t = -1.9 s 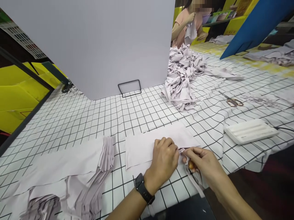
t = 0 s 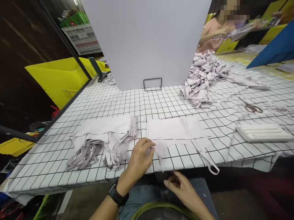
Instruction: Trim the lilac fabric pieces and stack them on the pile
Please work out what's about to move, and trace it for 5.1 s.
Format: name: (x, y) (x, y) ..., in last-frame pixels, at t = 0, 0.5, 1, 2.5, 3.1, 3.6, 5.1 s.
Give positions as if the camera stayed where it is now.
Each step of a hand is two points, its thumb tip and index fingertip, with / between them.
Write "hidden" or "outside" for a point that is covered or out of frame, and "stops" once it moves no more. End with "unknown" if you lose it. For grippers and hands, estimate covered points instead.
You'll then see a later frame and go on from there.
lilac fabric top with straps: (177, 133) (177, 132) (174, 132) (177, 130) (177, 131) (178, 133) (110, 152)
small orange-handled tool: hidden hidden outside (173, 139) hidden hidden hidden
left hand: (152, 146)/(156, 146) (160, 153)/(162, 150) (159, 153)/(163, 149) (164, 134)/(165, 137) (163, 136)/(165, 141) (147, 133)/(153, 130) (10, 146)/(10, 143)
right hand: (163, 178)/(163, 175) (179, 211)/outside (209, 213)/(192, 194) (166, 129)/(170, 138) (160, 132)/(171, 140) (196, 120)/(199, 126) unknown

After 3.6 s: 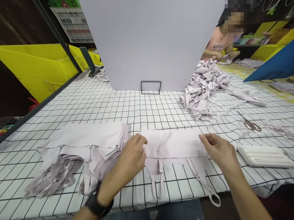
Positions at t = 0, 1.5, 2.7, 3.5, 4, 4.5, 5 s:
lilac fabric top with straps: (175, 148) (91, 172) (76, 130) (85, 137) stops
lilac fabric top with straps: hidden hidden (195, 101) (180, 136) (178, 138) (175, 161) (162, 156)
left hand: (141, 150)/(148, 146) outside (98, 133)/(105, 127) (172, 138)/(173, 134) (168, 133)/(172, 137) (162, 153)/(159, 147) unknown

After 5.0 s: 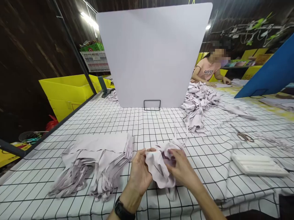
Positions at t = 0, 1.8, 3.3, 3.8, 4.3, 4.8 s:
lilac fabric top with straps: (162, 164) (177, 167) (174, 167) (168, 167) stops
right hand: (166, 158)/(166, 151) (188, 150)/(185, 155) (191, 158)/(190, 153) (179, 161)/(181, 167) (182, 161)/(184, 168) (181, 163)/(184, 169)

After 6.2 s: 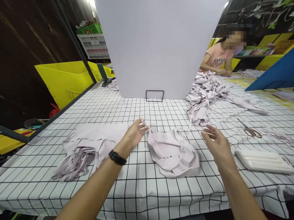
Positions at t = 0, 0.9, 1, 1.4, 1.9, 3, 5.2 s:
lilac fabric top with straps: (174, 153) (165, 147) (165, 148) (165, 146) (178, 159) (219, 169) (188, 188)
left hand: (143, 119)/(144, 121) (153, 135)/(152, 134) (149, 134)/(150, 130) (146, 160)/(149, 163) (194, 198)/(193, 206) (174, 121)/(168, 117) (143, 152)/(143, 157)
right hand: (201, 130)/(203, 126) (183, 143)/(180, 135) (187, 142)/(185, 134) (191, 146)/(191, 151) unknown

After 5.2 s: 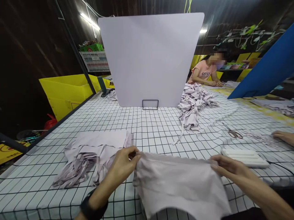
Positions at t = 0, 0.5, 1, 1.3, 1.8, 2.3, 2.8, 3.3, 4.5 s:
lilac fabric top with straps: (180, 183) (168, 152) (163, 152) (163, 152) (161, 152) (163, 153) (165, 149) stops
small orange-handled tool: hidden hidden hidden hidden outside outside (201, 191) (192, 172) (188, 166)
left hand: (141, 154)/(141, 159) (141, 140)/(143, 138) (196, 168)/(196, 157) (196, 171)/(195, 156) (195, 170)/(195, 156) (188, 160)/(191, 155) (174, 160)/(176, 160) (176, 155)/(176, 160) (177, 155)/(177, 161)
right hand: (211, 163)/(207, 162) (185, 136)/(180, 130) (201, 197)/(201, 201) (199, 199)/(197, 211) outside outside/(219, 216) (191, 173)/(188, 176) (182, 157)/(186, 169) (180, 153)/(187, 163)

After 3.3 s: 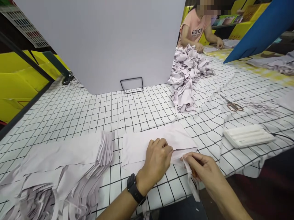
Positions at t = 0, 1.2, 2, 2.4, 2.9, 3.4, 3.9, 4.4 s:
lilac fabric top with straps: (157, 143) (157, 144) (158, 147) (160, 151) (156, 157) (158, 153) (157, 157) (157, 159)
small orange-handled tool: (194, 174) (188, 163) hidden hidden hidden hidden hidden hidden
left hand: (171, 149)/(171, 154) (172, 150)/(173, 158) (169, 162)/(172, 157) (147, 159)/(145, 144) (154, 189)/(152, 162) (154, 188)/(151, 161) stops
right hand: (179, 156)/(186, 168) (175, 147)/(185, 159) unknown

